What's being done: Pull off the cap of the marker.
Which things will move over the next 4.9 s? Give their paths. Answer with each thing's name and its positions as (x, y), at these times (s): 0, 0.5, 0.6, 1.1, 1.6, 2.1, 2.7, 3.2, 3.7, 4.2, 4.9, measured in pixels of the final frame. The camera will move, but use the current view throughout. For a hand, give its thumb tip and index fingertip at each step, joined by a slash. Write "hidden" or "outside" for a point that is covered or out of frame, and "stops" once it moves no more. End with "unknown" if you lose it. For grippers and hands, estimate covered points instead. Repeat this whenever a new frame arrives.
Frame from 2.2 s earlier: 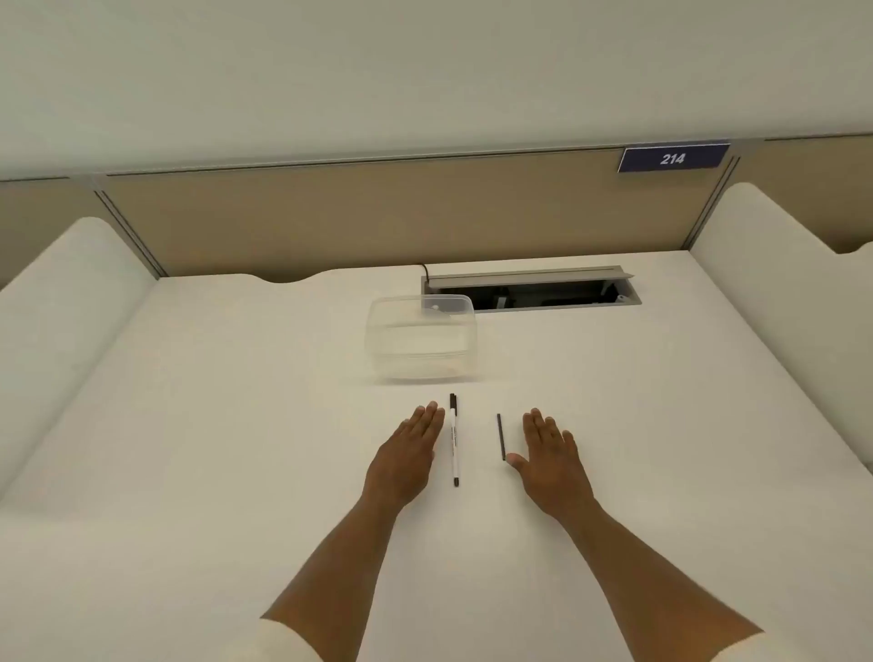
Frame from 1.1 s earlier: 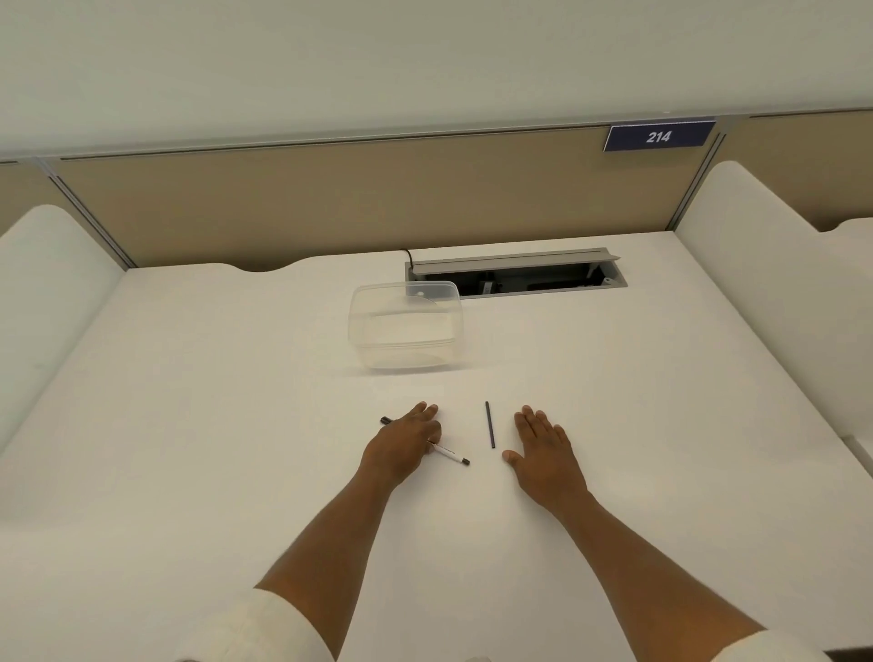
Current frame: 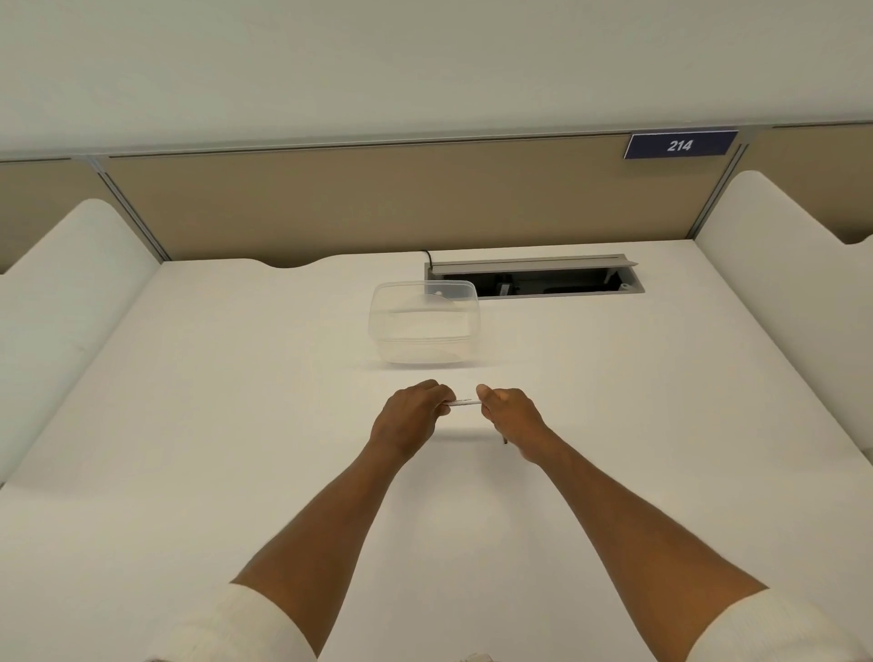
right hand: (480, 388)/(493, 415) (483, 386)/(498, 415) (483, 387)/(497, 419) (480, 387)/(497, 421) (484, 389)/(496, 420) (477, 393)/(487, 424) (481, 394)/(484, 410) (475, 393)/(480, 404) (473, 390)/(479, 397) (473, 392)/(477, 393) (472, 384)/(479, 405)

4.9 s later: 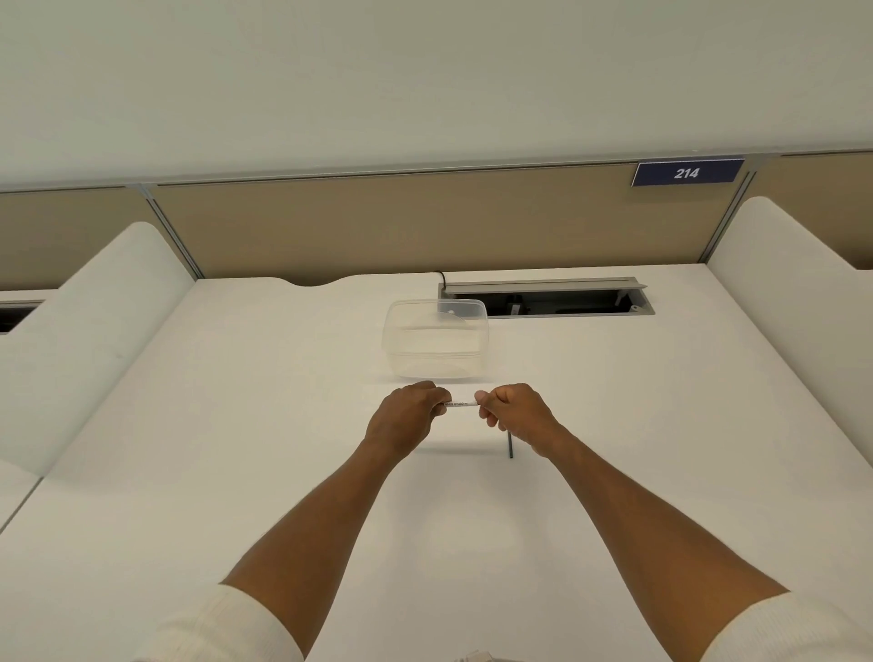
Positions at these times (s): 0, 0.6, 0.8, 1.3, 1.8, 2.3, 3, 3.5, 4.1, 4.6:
white marker with black tip cap: (453, 404) (452, 408) (454, 405) (457, 406) (458, 400) (453, 394) (452, 394) (452, 396) (443, 402) (435, 402)
left hand: (435, 404)/(444, 406) (433, 408)/(443, 410) (436, 405)/(444, 407) (438, 406)/(448, 410) (441, 401)/(450, 402) (431, 395)/(444, 401) (430, 393)/(443, 402) (431, 398)/(442, 411) (414, 402)/(430, 414) (406, 402)/(417, 416)
right hand: (477, 395)/(483, 417) (478, 399)/(483, 408) (480, 396)/(487, 417) (484, 404)/(488, 415) (474, 383)/(488, 417) (471, 383)/(480, 409) (473, 386)/(477, 404) (473, 390)/(472, 396) (460, 390)/(470, 417) (469, 396)/(468, 405)

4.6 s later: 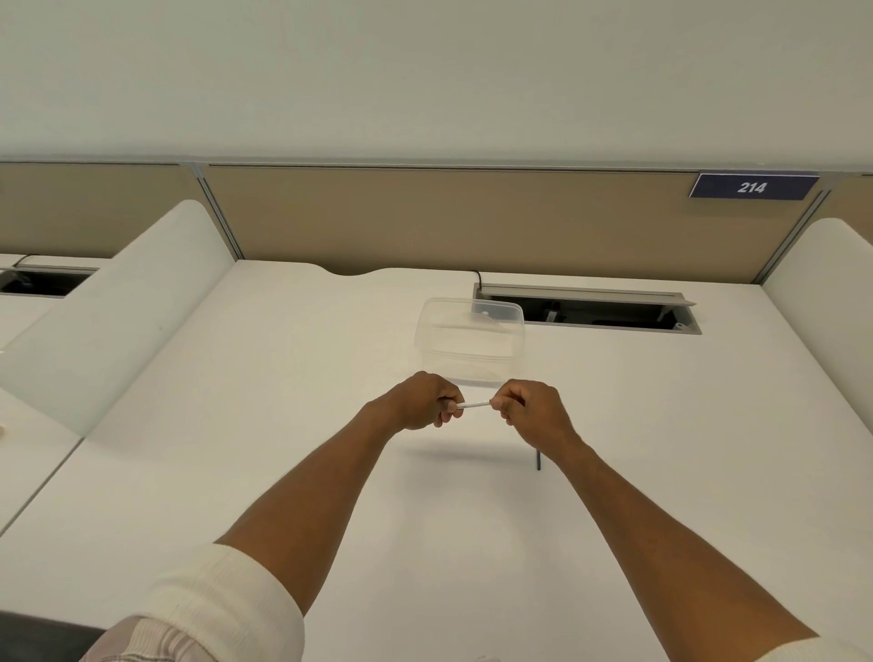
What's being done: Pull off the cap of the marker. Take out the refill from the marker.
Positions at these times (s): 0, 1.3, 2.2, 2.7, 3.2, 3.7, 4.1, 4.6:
white marker with black tip cap: (467, 405) (420, 407) (425, 410) (433, 414) (443, 425) (475, 412) (474, 414) (482, 416)
left hand: (437, 402)/(447, 418) (413, 413)/(413, 414) (419, 419)/(419, 417) (429, 426)/(427, 422) (434, 405)/(436, 417) (423, 447)/(416, 409) stops
right hand: (502, 402)/(501, 412) (503, 439)/(504, 444) (500, 439)/(507, 445) (473, 423)/(465, 402) (466, 419)/(461, 411) (462, 431)/(463, 438) (467, 438)/(465, 439) (472, 438)/(468, 438)

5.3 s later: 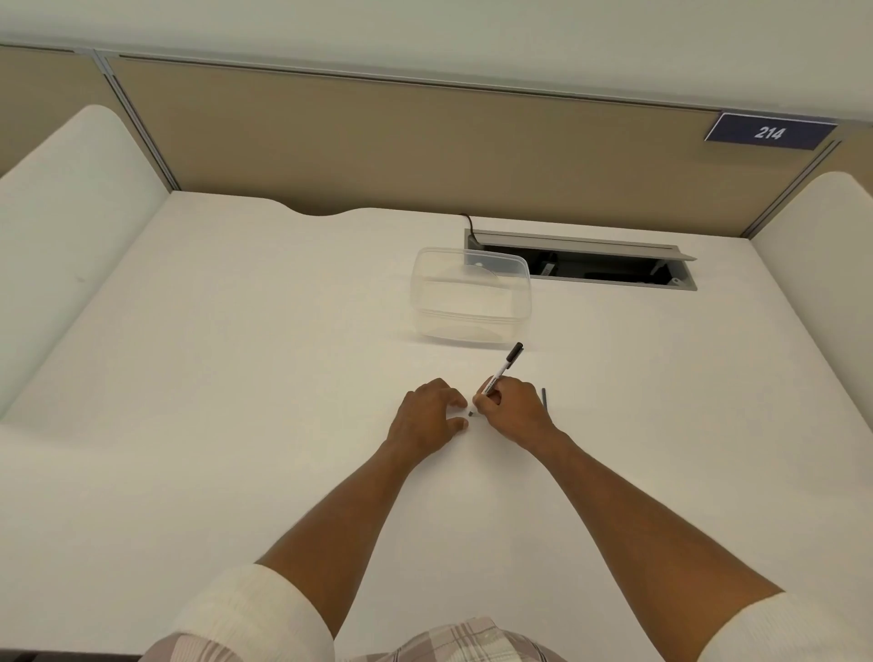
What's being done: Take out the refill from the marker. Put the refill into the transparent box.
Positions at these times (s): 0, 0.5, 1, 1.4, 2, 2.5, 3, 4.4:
white marker with black tip cap: (499, 375) (500, 367) (507, 353) (509, 351) (480, 403) (478, 406) (476, 398) (476, 398)
thin blue ink refill: (471, 414) (470, 410) (464, 402) (450, 397) (446, 400) (445, 399) (445, 418) (468, 297)
left hand: (465, 423)/(464, 407) (470, 420)/(469, 417) (454, 420)/(451, 418) (438, 417)/(433, 418) (433, 421)/(426, 418) (430, 420)/(426, 416) (426, 413)/(425, 414) (433, 388)/(418, 349)
right hand: (480, 397)/(483, 407) (480, 394)/(482, 400) (485, 376)/(485, 377) (487, 376)/(501, 383) (475, 428)/(488, 429) (466, 423)/(488, 424) (459, 409)/(455, 396) (490, 300)/(483, 303)

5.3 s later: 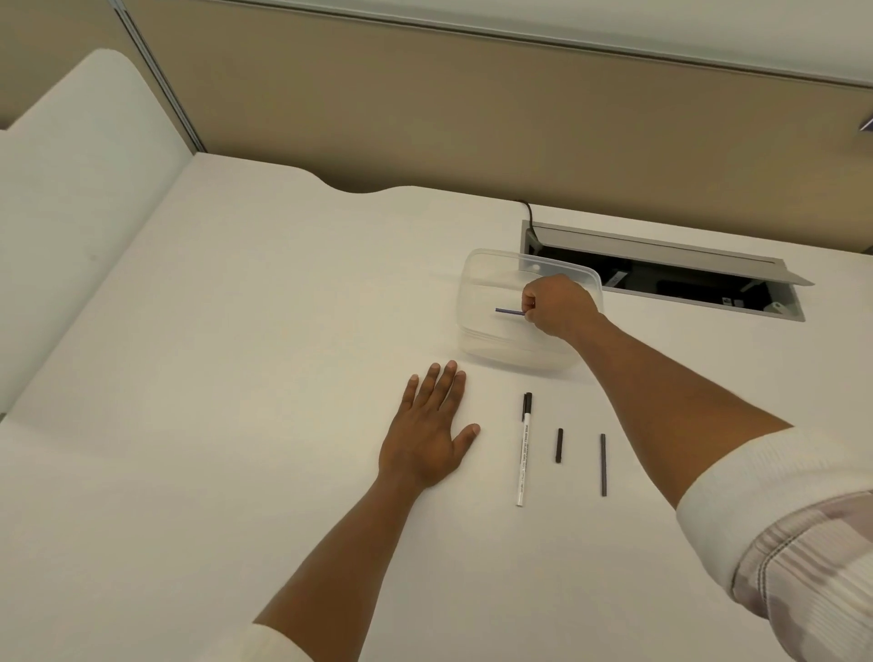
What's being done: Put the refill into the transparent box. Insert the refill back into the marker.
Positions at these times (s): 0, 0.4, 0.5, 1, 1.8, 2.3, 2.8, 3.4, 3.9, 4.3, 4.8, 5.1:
white marker with black tip cap: (524, 449) (524, 449) (524, 449) (524, 449) (524, 449) (524, 449) (524, 449) (531, 461) (516, 463) (493, 470) (511, 459) (515, 448)
left hand: (472, 420)/(457, 371) (472, 420)/(457, 371) (472, 419)/(457, 370) (471, 419)/(457, 371) (471, 430)/(454, 379) (476, 475)/(458, 416) (488, 490)/(488, 438) (506, 474)/(539, 462) (511, 478)/(523, 476) (505, 465)/(504, 470) (500, 445)/(498, 447) (504, 438)/(503, 438)
right hand: (532, 315)/(528, 316) (529, 317)/(523, 319) (529, 318)/(523, 320) (530, 321)/(525, 318) (563, 290)/(556, 280) (569, 384)/(559, 367) (556, 499)/(546, 481) (561, 518)/(548, 491) (560, 520)/(548, 490) (559, 518)/(548, 489) (596, 502)/(591, 491) (613, 480)/(614, 487)

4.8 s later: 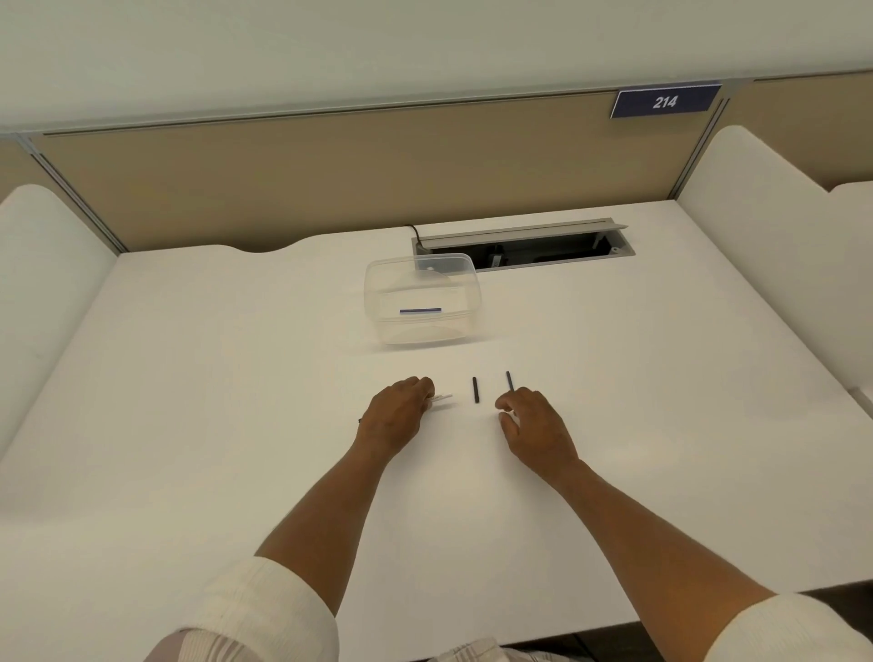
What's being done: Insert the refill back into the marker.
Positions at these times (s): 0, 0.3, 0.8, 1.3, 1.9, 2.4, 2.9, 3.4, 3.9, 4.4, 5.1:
white marker with black tip cap: (431, 400) (432, 392) (429, 387) (427, 388) (430, 387) (433, 392) (436, 385) (430, 390) (436, 389) (433, 376) (420, 379)
thin dark blue-grey ink refill: (510, 384) (511, 386) (507, 386) (480, 377) (463, 386) (463, 390) (464, 379) (454, 386) hidden hidden hidden
left hand: (424, 397)/(423, 399) (426, 391)/(425, 391) (424, 388)/(428, 384) (421, 389)/(427, 387) (419, 387)/(426, 389) (424, 389)/(431, 390) (425, 389)/(432, 385) (420, 394)/(427, 392) (426, 392)/(432, 391) (424, 379)/(431, 377) (412, 381)/(418, 379)
right hand: (508, 416)/(503, 410) (518, 398)/(521, 403) (524, 396)/(522, 401) (502, 381)/(501, 388) (485, 386)/(483, 390) (485, 384)/(479, 390) (477, 379)/(474, 375) (467, 388)/(453, 389) (472, 385)/(454, 388) (486, 372)/(476, 372) (481, 390)/(488, 389)

